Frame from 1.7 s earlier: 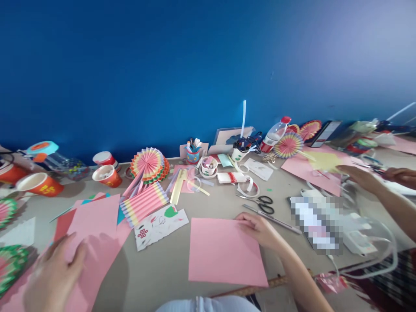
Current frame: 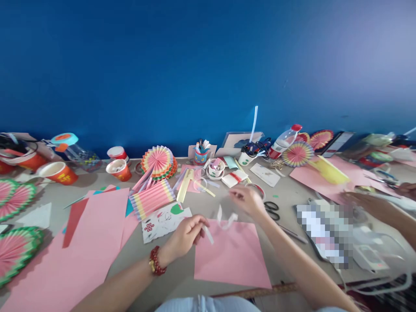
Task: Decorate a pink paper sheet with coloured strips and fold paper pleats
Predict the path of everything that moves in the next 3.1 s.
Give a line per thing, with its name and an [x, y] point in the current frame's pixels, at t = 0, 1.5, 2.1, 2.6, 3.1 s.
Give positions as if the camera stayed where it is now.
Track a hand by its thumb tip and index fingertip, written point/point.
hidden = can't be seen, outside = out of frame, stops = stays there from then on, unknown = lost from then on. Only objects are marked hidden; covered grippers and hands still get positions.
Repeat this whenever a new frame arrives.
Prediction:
white backing paper scraps: [219, 223] [185, 199] [184, 196] [180, 200] [146, 194]
left hand: [203, 223]/[209, 228] [189, 206]/[188, 200] [185, 202]/[181, 209] [185, 206]/[185, 200] [142, 187]/[143, 198]
right hand: [230, 194]/[230, 196] [195, 199]/[195, 202] [200, 180]/[197, 181] [185, 204]/[179, 199] [171, 187]/[163, 186]

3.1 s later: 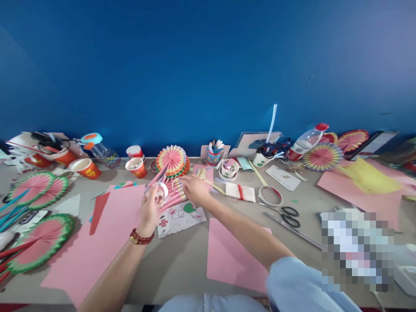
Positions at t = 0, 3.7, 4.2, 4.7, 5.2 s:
white backing paper scraps: [161, 191] hidden hidden [124, 156] [137, 158]
right hand: [184, 185]/[176, 184] [183, 223]/[177, 198] [191, 216]/[183, 201] [205, 217]/[196, 207] [220, 217]/[210, 213]

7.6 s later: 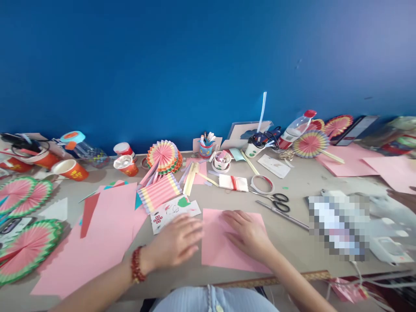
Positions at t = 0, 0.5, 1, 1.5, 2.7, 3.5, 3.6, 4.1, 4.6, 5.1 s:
small pink paper sheet: [234, 240] [236, 234] [236, 230] [236, 230] [236, 230] [236, 230] [236, 230] [231, 239] [224, 248] [224, 250]
roll of white tape: [262, 184] [262, 184] [262, 184] [260, 183] [226, 200] [230, 198] [230, 198] [227, 201] [220, 208] [221, 207]
left hand: [193, 243]/[202, 230] [200, 240]/[206, 226] [209, 243]/[213, 231] [209, 240]/[213, 226] [203, 235]/[207, 220] [215, 216]/[212, 211] [215, 216]/[215, 210] [201, 231]/[212, 226] [190, 243]/[191, 212] [195, 243]/[194, 209]
right hand: [229, 229]/[221, 216] [241, 242]/[233, 222] [244, 214]/[235, 206] [254, 188]/[250, 183] [230, 212]/[223, 211] [232, 209]/[229, 208] [232, 209]/[229, 208] [228, 213]/[226, 213] [223, 222]/[221, 223] [223, 220]/[221, 221]

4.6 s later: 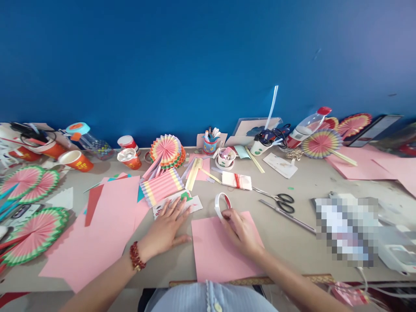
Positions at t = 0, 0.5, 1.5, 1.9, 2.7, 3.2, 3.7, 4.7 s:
small pink paper sheet: [226, 247] [226, 248] [216, 242] [219, 245] [220, 238] stops
roll of white tape: [223, 205] [223, 205] [217, 203] [222, 206] [224, 205] [225, 207] [225, 205] [220, 214]
white card with drawings: [177, 204] [177, 204] [177, 204] [177, 204] [182, 198] [181, 196] stops
left hand: [191, 238]/[193, 208] [196, 239]/[196, 205] [188, 234]/[192, 213] [189, 229]/[193, 208] [193, 231]/[198, 201] [194, 227]/[198, 196] [198, 285]/[210, 244] [210, 221]/[209, 218]
right hand: [225, 220]/[223, 220] [225, 218]/[223, 219] [219, 214]/[216, 214] [224, 219]/[221, 219] [225, 217]/[223, 218] [226, 217]/[223, 217] [225, 216]/[223, 216] [224, 228]/[218, 227]

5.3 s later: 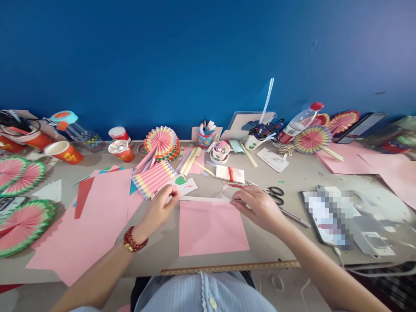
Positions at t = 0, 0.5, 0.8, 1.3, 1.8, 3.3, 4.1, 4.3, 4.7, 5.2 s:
roll of white tape: [233, 192] [252, 191] [247, 190] stops
right hand: [233, 201]/[233, 202] [244, 193]/[243, 197] [241, 196]/[240, 196] [244, 197]/[242, 202] [243, 198]/[241, 202] stops

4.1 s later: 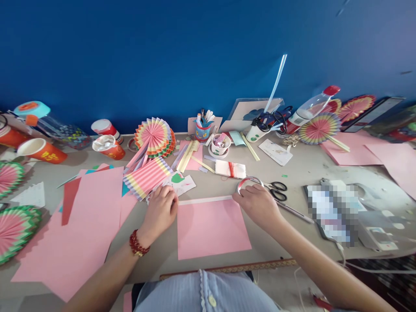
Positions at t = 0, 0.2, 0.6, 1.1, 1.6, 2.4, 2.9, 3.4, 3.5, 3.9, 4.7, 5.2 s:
roll of white tape: [250, 186] [250, 187] [250, 186] [248, 186] [249, 186] [249, 187] [249, 188] [251, 189] [251, 189] [251, 190] [252, 191] [265, 190]
left hand: [174, 200]/[176, 202] [174, 200]/[176, 202] [174, 200]/[176, 203] [174, 200]/[176, 203] [174, 200]/[176, 203] [181, 204]/[186, 200] [221, 219]/[224, 209] [228, 223]/[230, 207] [228, 226]/[227, 208] [229, 231]/[229, 210] [233, 232]/[235, 206] [232, 230]/[234, 207]
right hand: [244, 195]/[241, 201] [244, 196]/[241, 201] [244, 196]/[241, 201] [242, 196]/[240, 201] [242, 197]/[240, 201] [242, 197]/[240, 201] [242, 197]/[241, 201] [244, 197]/[244, 194] [243, 199]/[245, 195] [242, 197]/[245, 198] [243, 199]/[246, 202] [261, 199]/[262, 200]

